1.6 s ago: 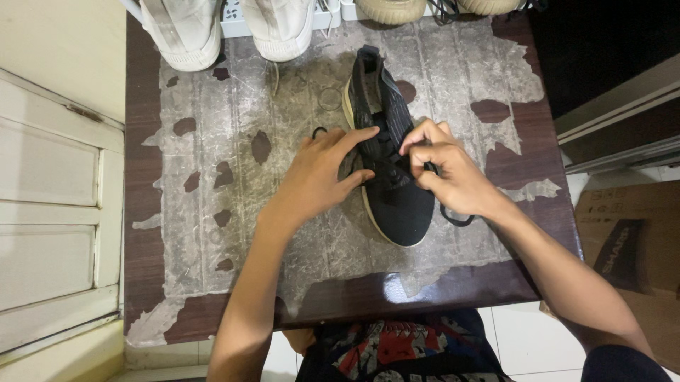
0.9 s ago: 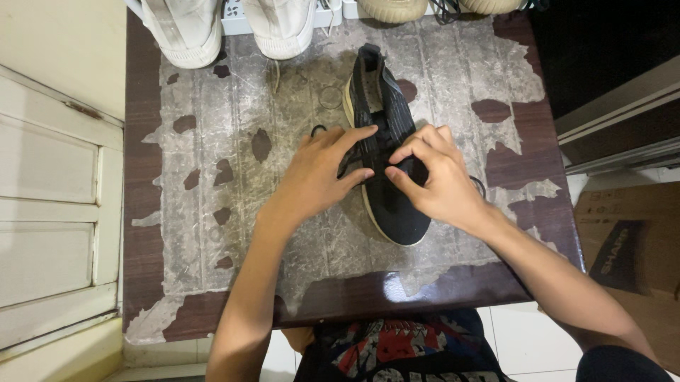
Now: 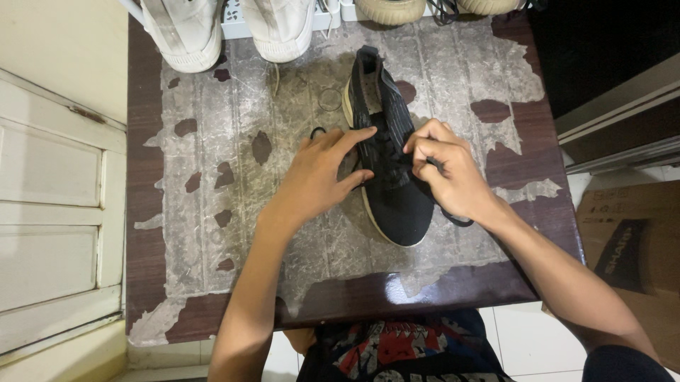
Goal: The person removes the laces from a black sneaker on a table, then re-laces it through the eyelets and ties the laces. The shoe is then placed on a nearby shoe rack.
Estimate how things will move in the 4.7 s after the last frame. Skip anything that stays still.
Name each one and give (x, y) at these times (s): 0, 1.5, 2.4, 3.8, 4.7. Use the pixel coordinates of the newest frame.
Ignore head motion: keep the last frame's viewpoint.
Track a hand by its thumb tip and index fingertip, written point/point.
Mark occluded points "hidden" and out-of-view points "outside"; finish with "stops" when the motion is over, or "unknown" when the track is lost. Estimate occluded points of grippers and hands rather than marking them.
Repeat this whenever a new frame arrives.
black shoelace: (423, 166) (419, 168) (406, 168) (408, 168) (416, 179)
left hand: (370, 178)/(372, 129) (370, 179)/(373, 129) (371, 178)/(373, 130) (344, 187)/(340, 156) (375, 203)/(375, 142)
right hand: (420, 168)/(427, 171) (411, 174)/(417, 169) (403, 173)/(408, 170) (418, 174)/(408, 164) (420, 188)/(421, 180)

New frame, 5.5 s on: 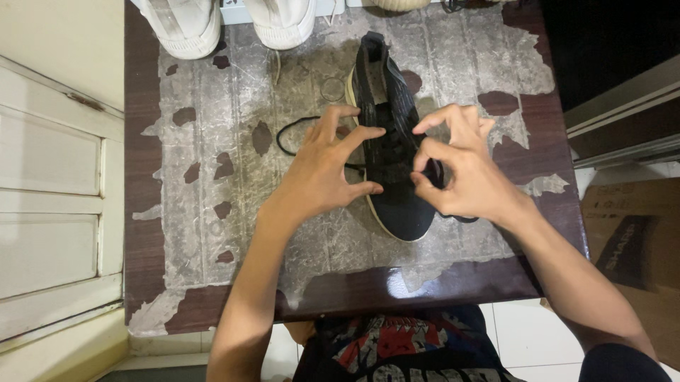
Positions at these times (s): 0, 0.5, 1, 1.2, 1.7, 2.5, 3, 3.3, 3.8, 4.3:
black shoelace: (419, 174) (402, 172) (408, 177) (414, 183) (395, 173) (412, 185) (393, 172) (404, 184) (401, 182) (394, 177)
right hand: (420, 182)/(428, 175) (404, 182)/(413, 169) (412, 184)/(415, 178) (423, 191)/(425, 184) (394, 187)/(405, 172) (422, 197)/(429, 192) (393, 182)/(399, 172) (406, 198)/(409, 191) (397, 196)/(422, 191) (394, 188)/(398, 178)

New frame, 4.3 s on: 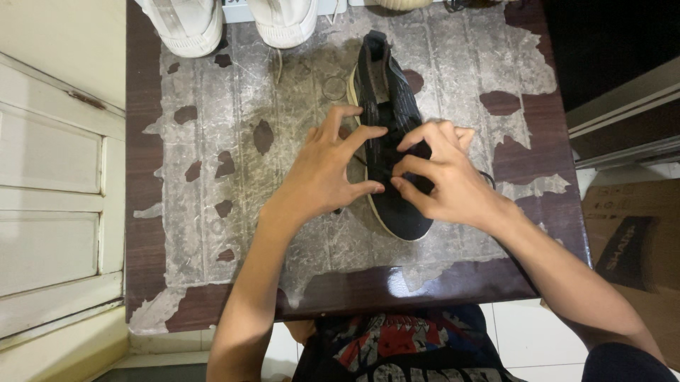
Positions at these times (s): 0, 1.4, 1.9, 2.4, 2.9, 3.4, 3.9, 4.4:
black shoelace: (395, 177) (404, 187) (402, 187) (393, 180) (409, 195) (396, 183) (402, 185) (411, 196)
right hand: (395, 188)/(399, 178) (406, 198)/(410, 192) (398, 199)/(417, 198) (389, 191)/(395, 179) (413, 205)/(407, 197) (390, 197)/(407, 187) (405, 197)/(408, 190) (412, 201)/(407, 193)

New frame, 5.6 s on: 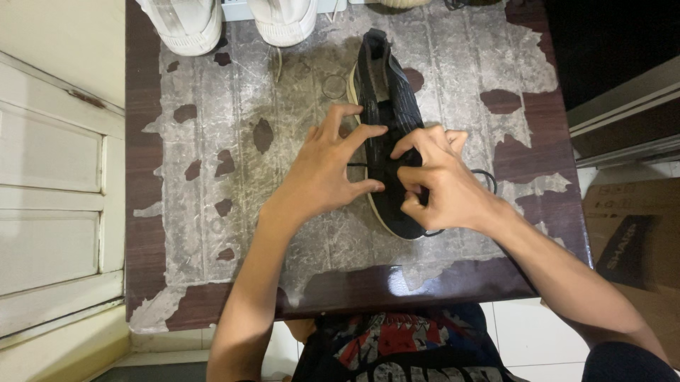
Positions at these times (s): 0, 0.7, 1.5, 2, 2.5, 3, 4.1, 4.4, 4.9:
black shoelace: (410, 194) (395, 176) (404, 183) (410, 187) (419, 190) (418, 189) (443, 208) (442, 212) (444, 200)
left hand: (379, 194)/(380, 130) (381, 193)/(381, 130) (379, 193)/(380, 131) (380, 194)/(379, 131) (379, 192)/(380, 130) (381, 194)/(382, 130) (382, 189)/(382, 147) (366, 152)/(373, 147) (385, 169)/(387, 146)
right hand: (416, 202)/(424, 200) (393, 185)/(400, 177) (392, 192)/(413, 190) (407, 196)/(414, 192) (398, 193)/(420, 190) (397, 186)/(401, 175) (437, 149)/(419, 143) (415, 166)/(413, 154) (433, 133)/(436, 129)

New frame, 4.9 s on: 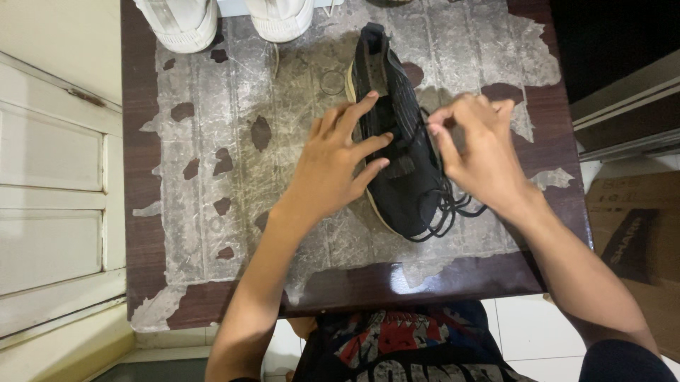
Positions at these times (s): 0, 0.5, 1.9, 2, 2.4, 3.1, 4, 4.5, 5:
black shoelace: (445, 197) (443, 197) (448, 183) (447, 183) (444, 198) (447, 183) (448, 186) (444, 195) (444, 195)
right hand: (434, 130)/(436, 126) (443, 143)/(429, 131) (446, 123)/(446, 118) (442, 128)/(439, 122) (417, 157)/(406, 147) (445, 128)/(442, 124) (440, 131)/(447, 128) (419, 156)/(416, 147) (420, 160)/(421, 152)

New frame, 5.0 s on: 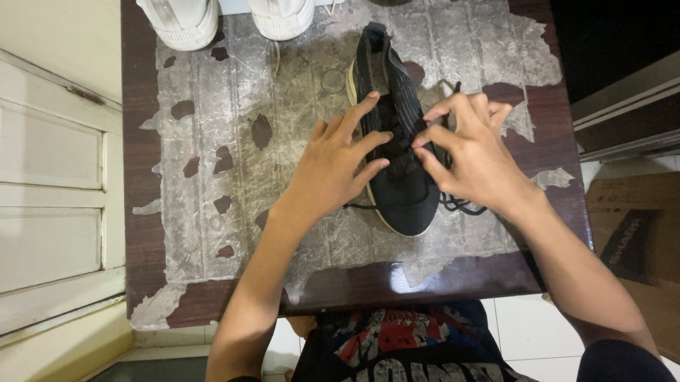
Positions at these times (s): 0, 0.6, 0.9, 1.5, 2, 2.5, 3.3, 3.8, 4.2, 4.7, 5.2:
black shoelace: (445, 193) (447, 181) (446, 192) (448, 182) (448, 184) (447, 192) (448, 197) (448, 187) (449, 183) (448, 198) (451, 178)
right hand: (422, 158)/(423, 150) (446, 132)/(441, 126) (428, 151)/(418, 142) (437, 130)/(437, 125) (438, 136)/(433, 126) (428, 149)/(426, 142) (424, 153)/(419, 140) (438, 130)/(440, 125) (444, 128)/(446, 125) (419, 153)/(418, 147) (449, 120)/(450, 116)

